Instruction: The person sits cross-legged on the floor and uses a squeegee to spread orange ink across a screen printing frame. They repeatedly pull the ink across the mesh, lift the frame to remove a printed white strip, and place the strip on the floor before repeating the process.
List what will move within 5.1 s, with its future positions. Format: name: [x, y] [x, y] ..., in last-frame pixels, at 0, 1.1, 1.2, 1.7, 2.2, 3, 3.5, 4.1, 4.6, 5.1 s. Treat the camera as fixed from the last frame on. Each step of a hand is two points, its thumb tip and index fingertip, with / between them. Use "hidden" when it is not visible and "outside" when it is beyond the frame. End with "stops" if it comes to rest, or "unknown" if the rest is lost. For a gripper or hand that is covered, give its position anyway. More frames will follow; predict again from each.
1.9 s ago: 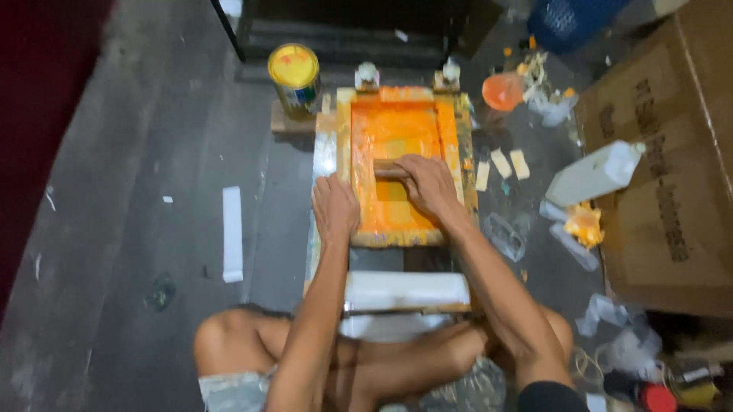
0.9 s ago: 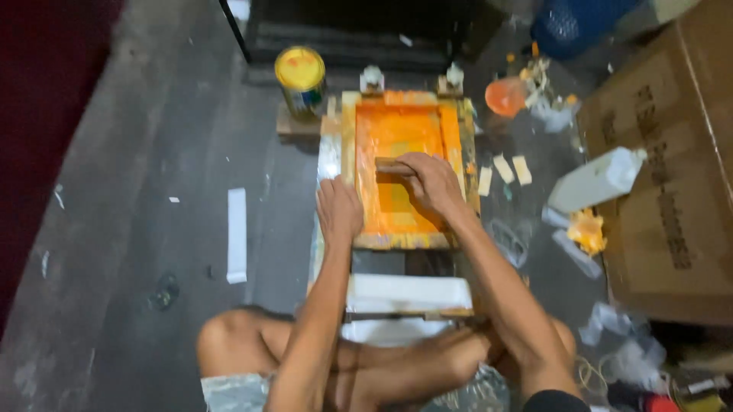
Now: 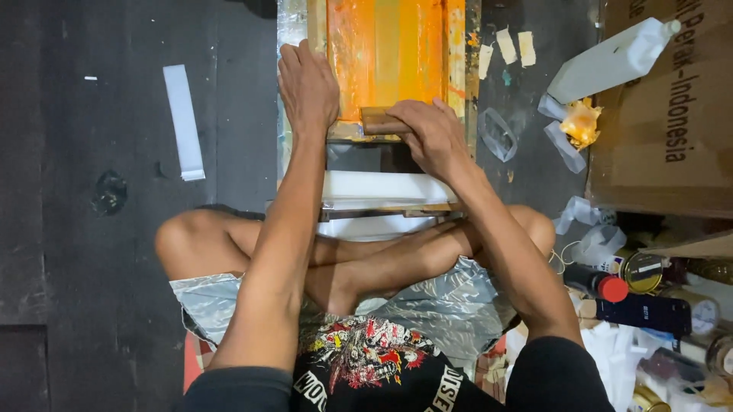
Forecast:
wooden squeegee: [392, 120] [390, 102] [388, 113] [387, 34] [388, 71] [451, 77] [449, 88] [452, 81] stops
wooden screen printing frame with orange ink: [386, 51] [386, 51] [386, 51] [386, 51] [386, 51] [386, 51] [386, 51] [392, 46] [404, 27] outside
translucent white strip: hidden hidden hidden hidden hidden hidden hidden hidden [387, 110] [386, 73]
left hand: [316, 58]/[309, 47] [319, 56]/[308, 51] [318, 56]/[306, 47] [317, 61]/[308, 57] [318, 62]/[309, 59] [314, 56]/[306, 49] [315, 57]/[306, 49] [333, 145]/[310, 113] [312, 89]/[296, 55] outside
right hand: [408, 128]/[389, 112] [392, 105]/[384, 101] [393, 115]/[384, 113] [394, 38]/[382, 31] [397, 78]/[385, 69] [448, 90]/[464, 72] [448, 101]/[475, 82] [452, 131]/[474, 115] [453, 144]/[450, 132] [392, 146]/[386, 121]

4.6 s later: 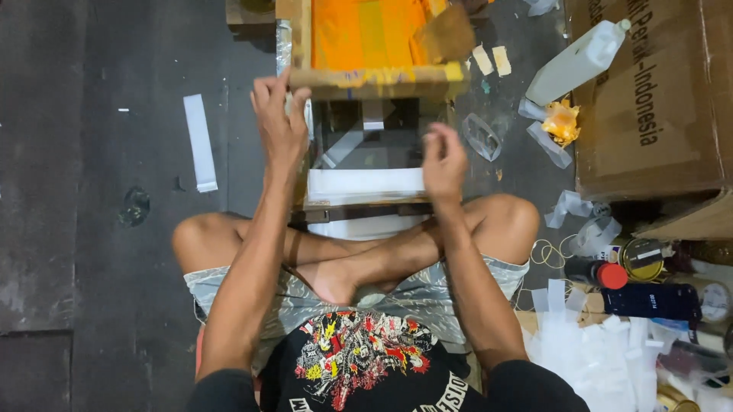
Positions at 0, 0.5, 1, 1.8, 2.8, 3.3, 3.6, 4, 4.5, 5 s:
wooden screen printing frame with orange ink: [373, 32] [367, 5] [367, 7] [374, 60] [363, 65] stops
translucent white strip: [372, 111] [369, 80] [369, 87] [423, 143] [204, 136] [208, 134] [202, 134] [202, 133] [202, 132] [196, 134]
left hand: [302, 90]/[289, 66] [290, 11]/outside [290, 11]/[284, 2] [318, 134]/[304, 116] [209, 153]/[213, 155] [195, 154]/[201, 163] [196, 151]/[195, 146] [197, 154]/[200, 146] [194, 152]/[188, 145] [280, 149]/[277, 135]
right hand: [434, 136]/[431, 126] [381, 145]/[375, 124] [376, 137]/[371, 134] [497, 127]/[487, 115] [221, 147]/[223, 140] [216, 145]/[215, 146] [210, 148]/[211, 150] [207, 152]/[205, 157] [209, 146]/[207, 153] [319, 140]/[321, 135]

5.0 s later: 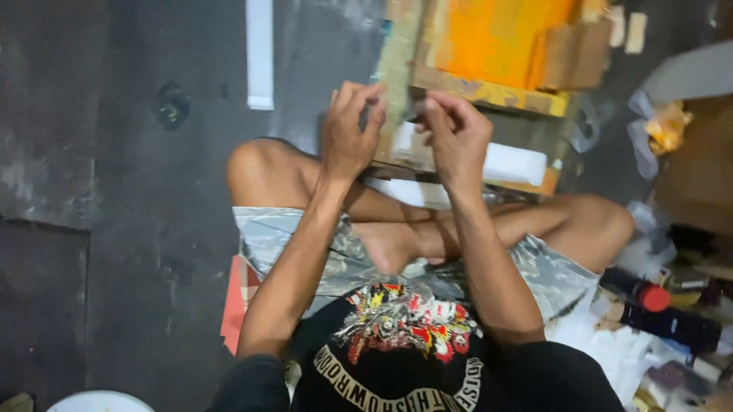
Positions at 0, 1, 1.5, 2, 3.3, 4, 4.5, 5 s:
wooden screen printing frame with orange ink: [504, 40] [504, 40] [504, 40] [504, 40] outside outside outside outside
translucent white strip: hidden [513, 111] [535, 121] [532, 110] [508, 91] [504, 35] stops
left hand: [384, 104]/[385, 85] [455, 108]/[441, 113] [468, 183]/[466, 174] [483, 177]/[480, 181] outside outside stops
right hand: [430, 104]/[430, 96] [595, 144]/[638, 123] [557, 103]/[534, 105] [540, 109]/[533, 99] [531, 77]/[507, 104] [470, 109]/[479, 88] stops

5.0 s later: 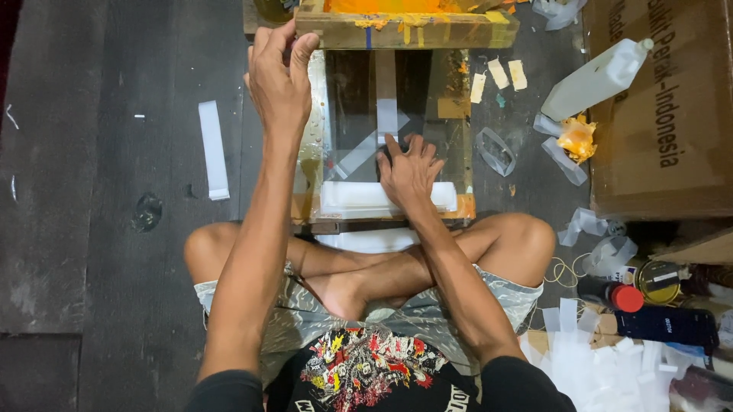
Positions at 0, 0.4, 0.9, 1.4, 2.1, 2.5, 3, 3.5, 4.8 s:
wooden squeegee: [448, 109] [448, 109] [448, 109] [448, 109] [439, 97] [388, 28] [391, 98] [392, 112] [390, 92]
wooden screen printing frame with orange ink: [403, 17] [403, 16] [400, 50] [389, 83] [385, 62] stops
translucent white strip: [387, 97] [387, 98] [388, 112] hidden hidden hidden hidden hidden hidden
left hand: [314, 39]/[303, 23] [315, 38]/[304, 23] [320, 75]/[310, 61] [331, 155]/[320, 138] [335, 88]/[320, 82] [332, 85]/[320, 82] [330, 89]/[320, 80] [327, 91]/[321, 88] [325, 93]/[318, 90]
right hand: [382, 155]/[387, 138] [382, 153]/[387, 136] [395, 168]/[393, 162] [401, 170]/[399, 166] [438, 110]/[453, 101] [396, 43]/[391, 33] [396, 109]/[389, 97] [405, 122]/[392, 111] [410, 105]/[392, 90]

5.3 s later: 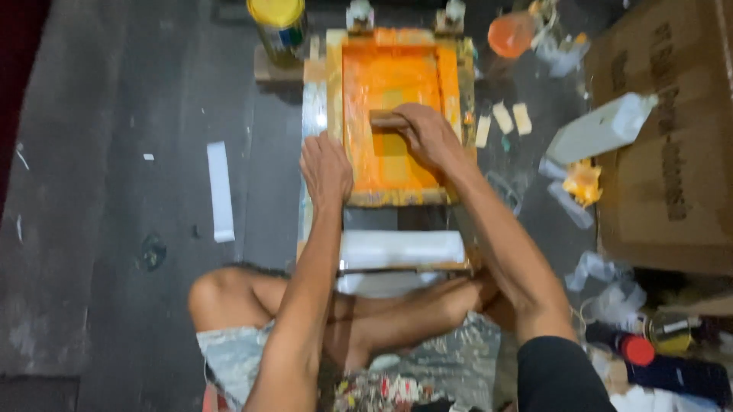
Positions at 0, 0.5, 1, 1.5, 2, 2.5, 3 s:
wooden squeegee: [395, 119] [401, 190] [396, 107] [397, 164] [399, 177] [392, 112] [400, 188]
right hand: [396, 121]/[386, 121] [412, 194]/[398, 183] [404, 114]/[390, 106] [405, 161]/[391, 162] [411, 182]/[399, 166] [396, 116]/[385, 112] [408, 183]/[395, 183]

